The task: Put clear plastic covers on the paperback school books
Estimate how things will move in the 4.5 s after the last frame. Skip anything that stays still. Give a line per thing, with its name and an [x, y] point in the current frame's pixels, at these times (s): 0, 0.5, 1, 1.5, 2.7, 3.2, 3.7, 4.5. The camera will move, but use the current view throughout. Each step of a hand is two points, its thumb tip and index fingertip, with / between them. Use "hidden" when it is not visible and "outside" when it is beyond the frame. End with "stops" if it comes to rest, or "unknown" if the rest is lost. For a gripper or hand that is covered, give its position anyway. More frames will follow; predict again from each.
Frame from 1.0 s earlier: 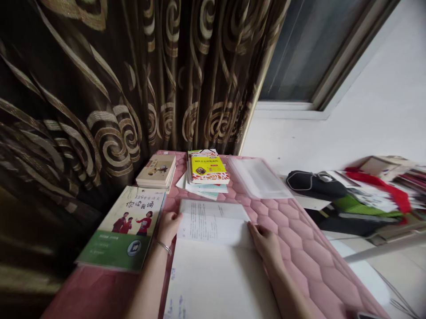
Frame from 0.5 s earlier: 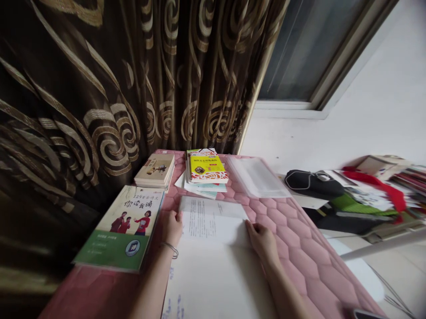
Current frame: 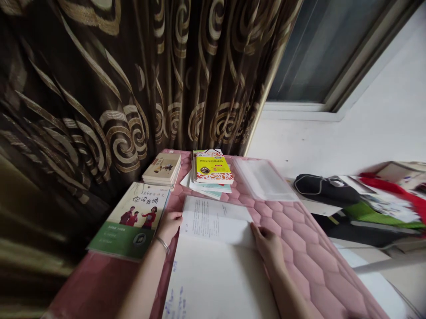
left hand: [185, 217]/[187, 219] [183, 217]/[184, 226] [182, 217]/[182, 224] [182, 216]/[180, 222] [181, 216]/[180, 222] [181, 214]/[179, 213] [190, 225]/[188, 218] unknown

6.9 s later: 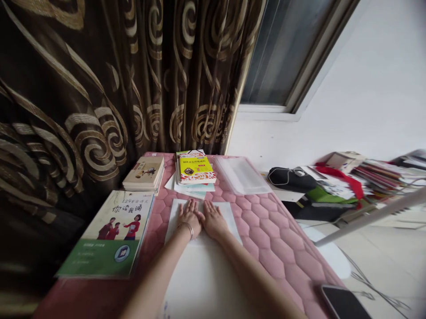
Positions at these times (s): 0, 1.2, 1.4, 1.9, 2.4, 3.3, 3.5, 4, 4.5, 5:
left hand: [199, 216]/[196, 203] [195, 214]/[192, 202] [190, 214]/[180, 203] [184, 229]/[173, 220] [184, 232]/[174, 222] [184, 232]/[174, 222] [184, 233]/[173, 222] [204, 236]/[200, 224] [248, 247]/[235, 227] [248, 246]/[235, 227]
right hand: [199, 212]/[204, 202] [203, 213]/[208, 203] [217, 213]/[225, 204] [207, 212]/[215, 203] [173, 205]/[179, 203] [175, 200]/[179, 201] [177, 204]/[179, 202] [237, 235]/[231, 229] [231, 215]/[237, 217] [230, 203]/[235, 206]

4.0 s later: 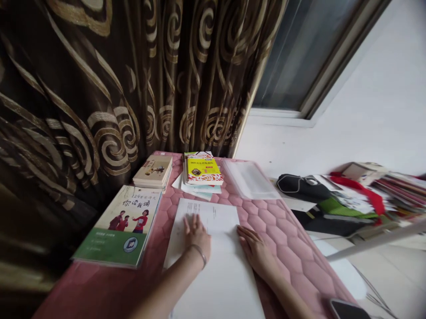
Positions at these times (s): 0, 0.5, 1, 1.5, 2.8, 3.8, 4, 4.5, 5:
blue math textbook with clear plastic cover: [210, 257] [207, 257] [205, 256] [206, 256] [214, 256] [218, 248] [217, 247] [218, 248] [194, 243]
left hand: [209, 236]/[205, 224] [254, 251]/[241, 230] [254, 250]/[241, 230] [255, 250]/[242, 230] [205, 314]/[207, 304] [206, 248]/[210, 234] [235, 261]/[226, 233] [232, 256]/[225, 232] unknown
right hand: [243, 238]/[237, 231] [238, 218]/[243, 220] [236, 206]/[242, 210] [236, 210]/[242, 212] [253, 226]/[257, 233] [273, 267]/[276, 277] [276, 267]/[276, 276] [292, 259]/[263, 257] [201, 247]/[199, 227]

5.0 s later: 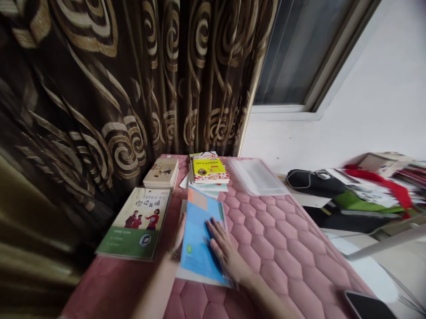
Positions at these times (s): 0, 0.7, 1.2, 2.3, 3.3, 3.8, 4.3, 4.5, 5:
blue math textbook with clear plastic cover: [203, 237] [202, 240] [203, 244] [204, 242] [220, 240] stops
right hand: [211, 241]/[208, 223] [204, 247]/[207, 225] [205, 222]/[211, 209] [224, 225]/[225, 219] [241, 226]/[239, 216] [222, 215]/[215, 204] [220, 211]/[227, 203] [222, 211]/[230, 203] [215, 264]/[212, 245]

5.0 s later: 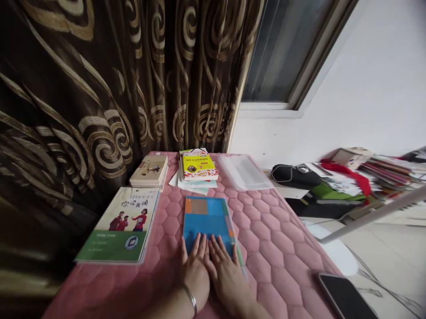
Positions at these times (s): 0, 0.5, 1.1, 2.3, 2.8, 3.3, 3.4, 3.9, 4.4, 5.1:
left hand: [205, 261]/[213, 242] [190, 293]/[195, 263] [193, 297]/[195, 269] [187, 249]/[179, 239] [199, 230]/[194, 231] [228, 239]/[227, 229] [231, 243]/[229, 235] [177, 220]/[176, 218] [179, 216]/[182, 211] [205, 213]/[205, 202]
right hand: [204, 262]/[201, 242] [223, 305]/[234, 272] [194, 284]/[183, 253] [208, 246]/[205, 225] [204, 226]/[201, 213] unknown

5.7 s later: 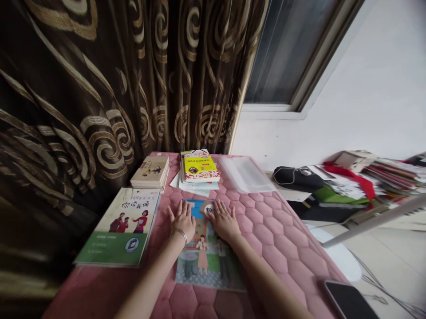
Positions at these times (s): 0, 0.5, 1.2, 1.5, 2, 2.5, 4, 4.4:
blue math textbook with clear plastic cover: [205, 242] [205, 242] [205, 242] [205, 242] [205, 242] [205, 242] [217, 214] [214, 214]
left hand: [194, 217]/[192, 204] [193, 301]/[206, 274] [201, 303]/[203, 271] [236, 306]/[235, 275] [212, 291]/[220, 273] [194, 292]/[203, 276] [189, 205]/[187, 205] [189, 207]/[190, 203]
right hand: [209, 214]/[213, 203] [207, 315]/[205, 278] [230, 315]/[230, 275] [233, 265]/[220, 239] [214, 229]/[208, 213] [185, 229]/[178, 215] [236, 207]/[233, 214] [233, 206]/[232, 210]

